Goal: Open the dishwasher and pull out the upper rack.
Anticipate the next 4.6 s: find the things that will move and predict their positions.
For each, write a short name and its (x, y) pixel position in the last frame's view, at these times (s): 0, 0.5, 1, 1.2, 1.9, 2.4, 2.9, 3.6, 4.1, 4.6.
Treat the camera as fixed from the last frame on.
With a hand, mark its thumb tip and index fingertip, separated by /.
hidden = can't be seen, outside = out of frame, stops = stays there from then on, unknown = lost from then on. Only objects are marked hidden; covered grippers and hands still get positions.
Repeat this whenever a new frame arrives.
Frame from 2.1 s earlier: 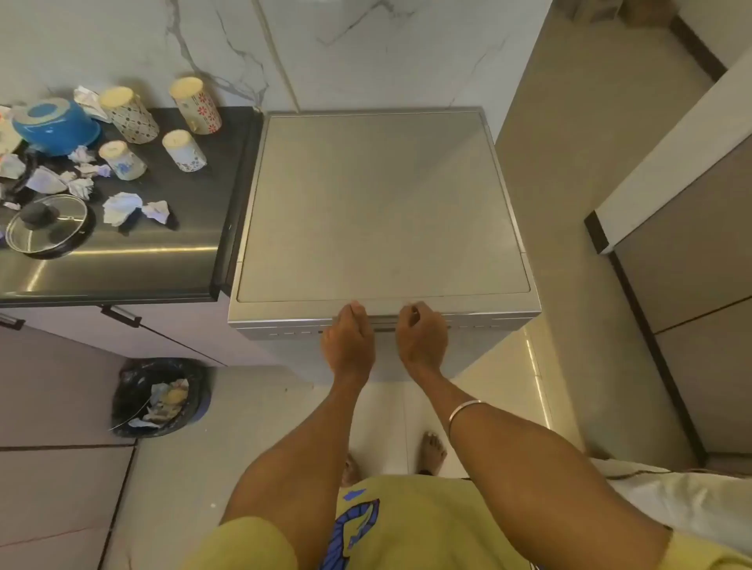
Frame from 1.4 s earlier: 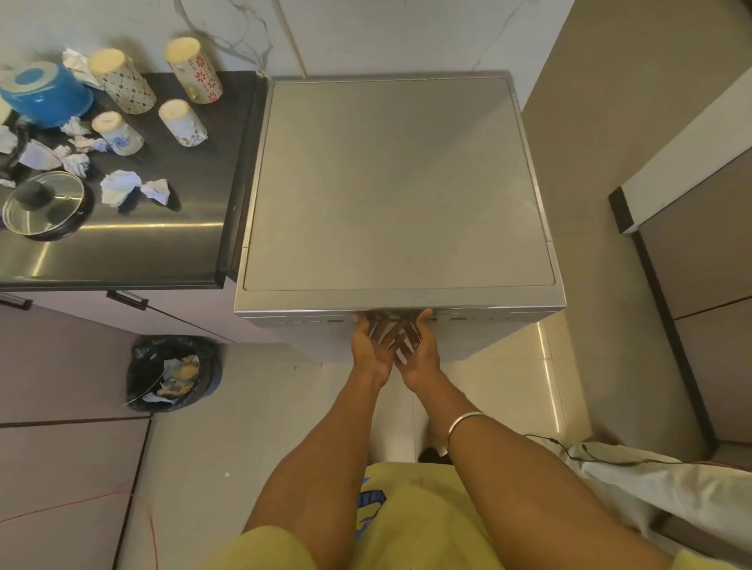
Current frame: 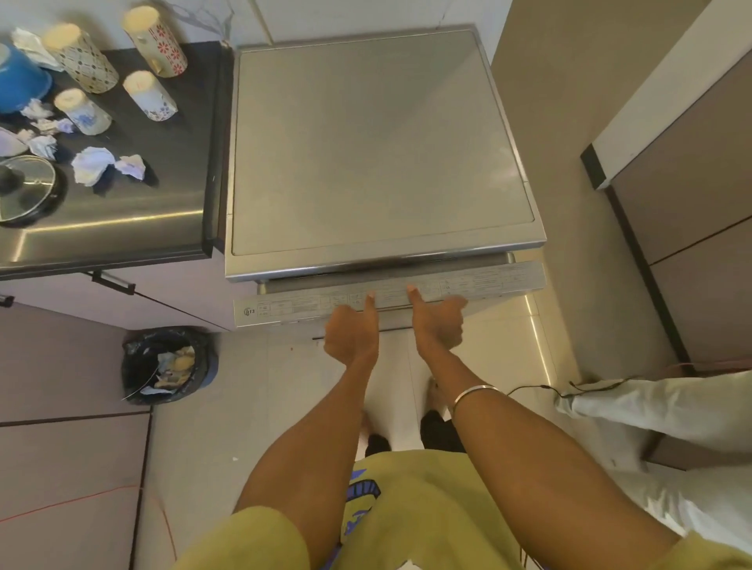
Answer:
dishwasher door: (390, 296) (394, 321) (402, 379) (402, 401) (396, 441) (399, 440) (394, 430) (395, 424) (395, 374) (395, 374)
left hand: (369, 290)/(359, 320) (377, 324)/(359, 291) (385, 401)/(370, 362) (382, 435)/(371, 402) (370, 519)/(378, 480) (380, 536)/(382, 498) (380, 536)/(384, 498) (384, 525)/(382, 495) (382, 497)/(375, 474) (379, 424)/(372, 402)
right hand: (412, 285)/(445, 301) (410, 316)/(419, 282) (430, 390)/(424, 353) (438, 426)/(430, 394) (442, 505)/(435, 473) (438, 524)/(431, 492) (432, 517)/(426, 491) (432, 518)/(427, 491) (433, 494)/(433, 465) (427, 420)/(428, 393)

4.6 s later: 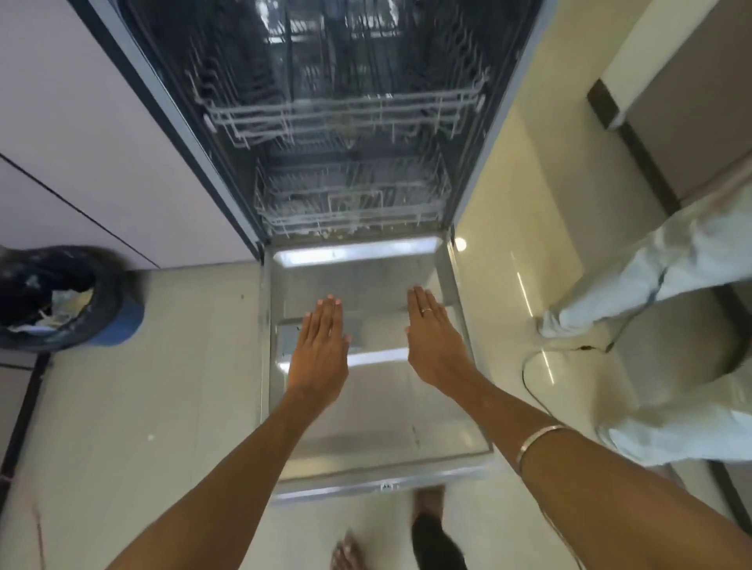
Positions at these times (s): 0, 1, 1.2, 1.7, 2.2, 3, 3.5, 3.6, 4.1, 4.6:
upper wire dishwasher rack: (341, 71) (349, 59) (347, 61) (348, 91) (350, 134) (358, 210) (362, 238) (364, 240) (364, 238) (368, 201)
left hand: (341, 334)/(331, 301) (321, 123)/(326, 104) (315, 123)/(326, 110) (329, 169)/(328, 156) (321, 213)/(329, 196) (328, 333)/(339, 336) (331, 387)/(336, 395) (334, 386)/(338, 400) (352, 391)/(348, 407) (295, 331)/(289, 369)
right hand: (417, 329)/(418, 285) (403, 130)/(391, 98) (408, 128)/(390, 102) (404, 171)/(396, 142) (419, 219)/(407, 187) (441, 335)/(424, 325) (452, 389)/(434, 384) (455, 389)/(439, 385) (447, 376)/(443, 394) (470, 348)/(476, 362)

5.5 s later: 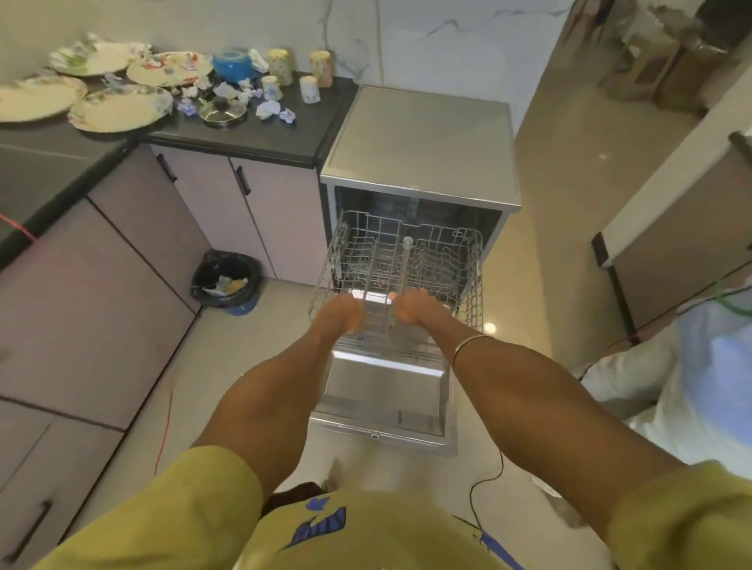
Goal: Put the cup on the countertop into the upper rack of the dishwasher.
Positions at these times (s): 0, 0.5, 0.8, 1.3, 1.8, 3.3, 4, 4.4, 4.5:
small white cup with blue pattern: (271, 88) (271, 88) (271, 88) (271, 88) (271, 88) (275, 84) (287, 78) (310, 97) (315, 103)
small white floral cup: (310, 89) (310, 89) (310, 89) (310, 89) (310, 89) (308, 86) (315, 82) (333, 101) (337, 107)
left hand: (358, 301)/(355, 312) (240, 282)/(242, 289) (153, 259)/(155, 270) (154, 214)/(155, 226) (188, 136)/(189, 147) (276, 80)/(274, 75) (288, 72)/(289, 61) (309, 91)/(316, 81) (314, 99)/(323, 89)
right hand: (390, 295)/(409, 296) (292, 266)/(314, 275) (221, 242)/(248, 250) (208, 185)/(224, 200) (236, 124)/(240, 134) (296, 83)/(311, 73) (301, 83)/(315, 70) (317, 100)/(336, 93) (321, 107)/(341, 101)

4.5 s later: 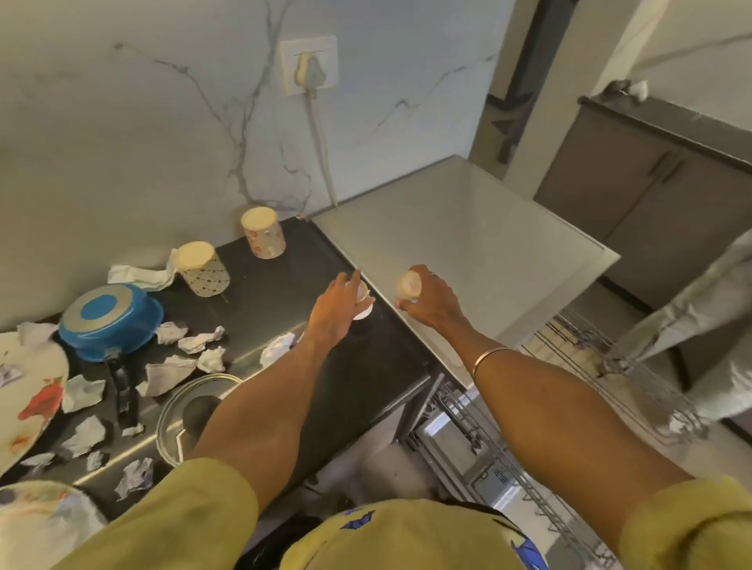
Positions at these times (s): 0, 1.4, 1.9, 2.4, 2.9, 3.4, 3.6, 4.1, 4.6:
small white cup with blue pattern: (360, 297) (537, 401) (498, 389) (471, 402) stops
small white floral cup: (409, 287) (612, 421) (544, 419) (488, 416) stops
left hand: (372, 297)/(356, 273) (553, 412)/(540, 384) (508, 404)/(502, 382) (476, 411)/(471, 383) (469, 402)/(466, 387) (477, 414)/(477, 380) (484, 409)/(482, 379) (509, 396)/(509, 386) (435, 366)/(424, 347)
right hand: (394, 303)/(410, 276) (599, 435)/(621, 404) (538, 433)/(548, 404) (487, 434)/(492, 402) (487, 439)/(482, 405) (516, 437)/(504, 400) (534, 432)/(525, 397) (538, 403)/(542, 378) (488, 348)/(486, 322)

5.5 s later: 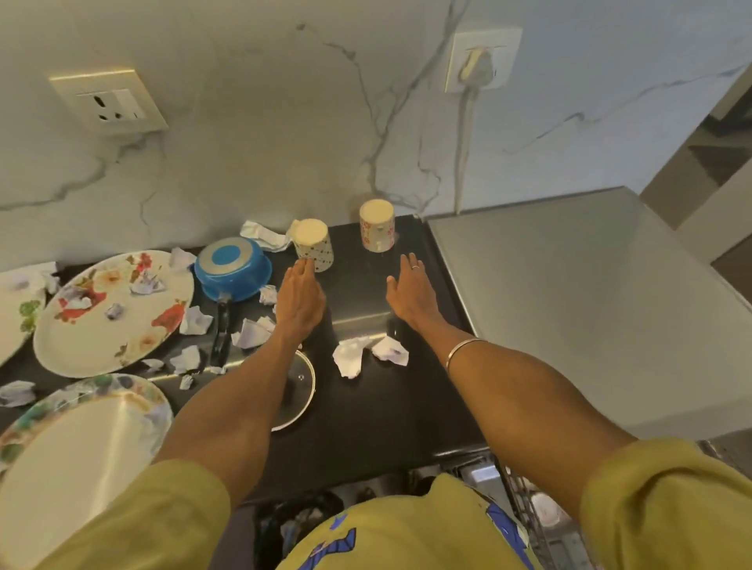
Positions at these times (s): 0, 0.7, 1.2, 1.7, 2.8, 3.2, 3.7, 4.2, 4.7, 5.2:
tall cream cup with dark lattice pattern: (313, 244) (315, 247) (322, 247) (359, 257) (548, 501) outside outside outside (581, 569) outside
tall cream cup with red flowers: (377, 224) (373, 223) (379, 230) (411, 249) (640, 550) outside outside outside outside outside
left hand: (312, 282)/(309, 259) (331, 244)/(293, 222) (343, 243)/(305, 226) (385, 261)/(349, 238) outside/(553, 477) outside outside outside/(612, 563) outside/(602, 557) outside/(603, 559)
right hand: (391, 278)/(408, 254) (360, 235)/(385, 196) (366, 238)/(388, 204) (396, 261)/(425, 219) outside/(701, 559) outside outside outside outside outside

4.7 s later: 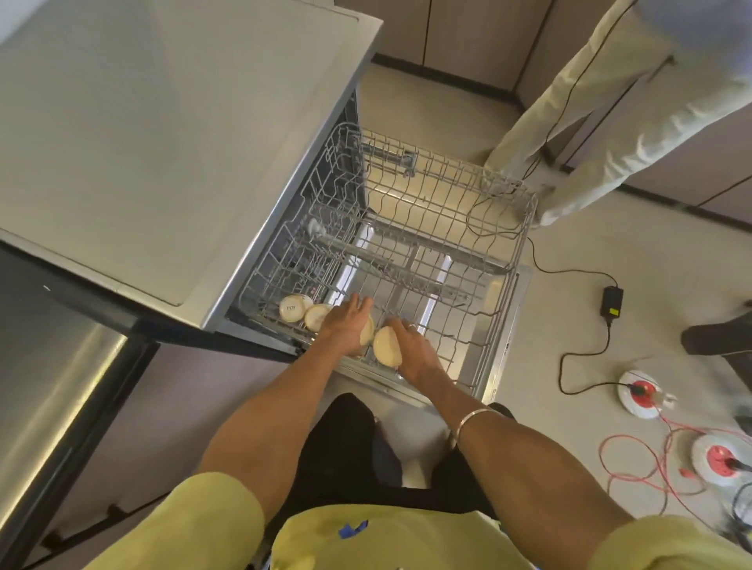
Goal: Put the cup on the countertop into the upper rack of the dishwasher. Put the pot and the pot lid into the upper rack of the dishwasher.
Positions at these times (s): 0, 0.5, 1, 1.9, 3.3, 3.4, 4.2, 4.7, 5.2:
left hand: (349, 349)/(366, 305) (353, 355)/(370, 304) (361, 326)/(349, 294) (183, 491)/(167, 488) outside outside outside outside outside
right hand: (390, 371)/(384, 326) (407, 373)/(398, 317) (411, 329)/(424, 307) (227, 414)/(246, 357) outside outside outside outside outside

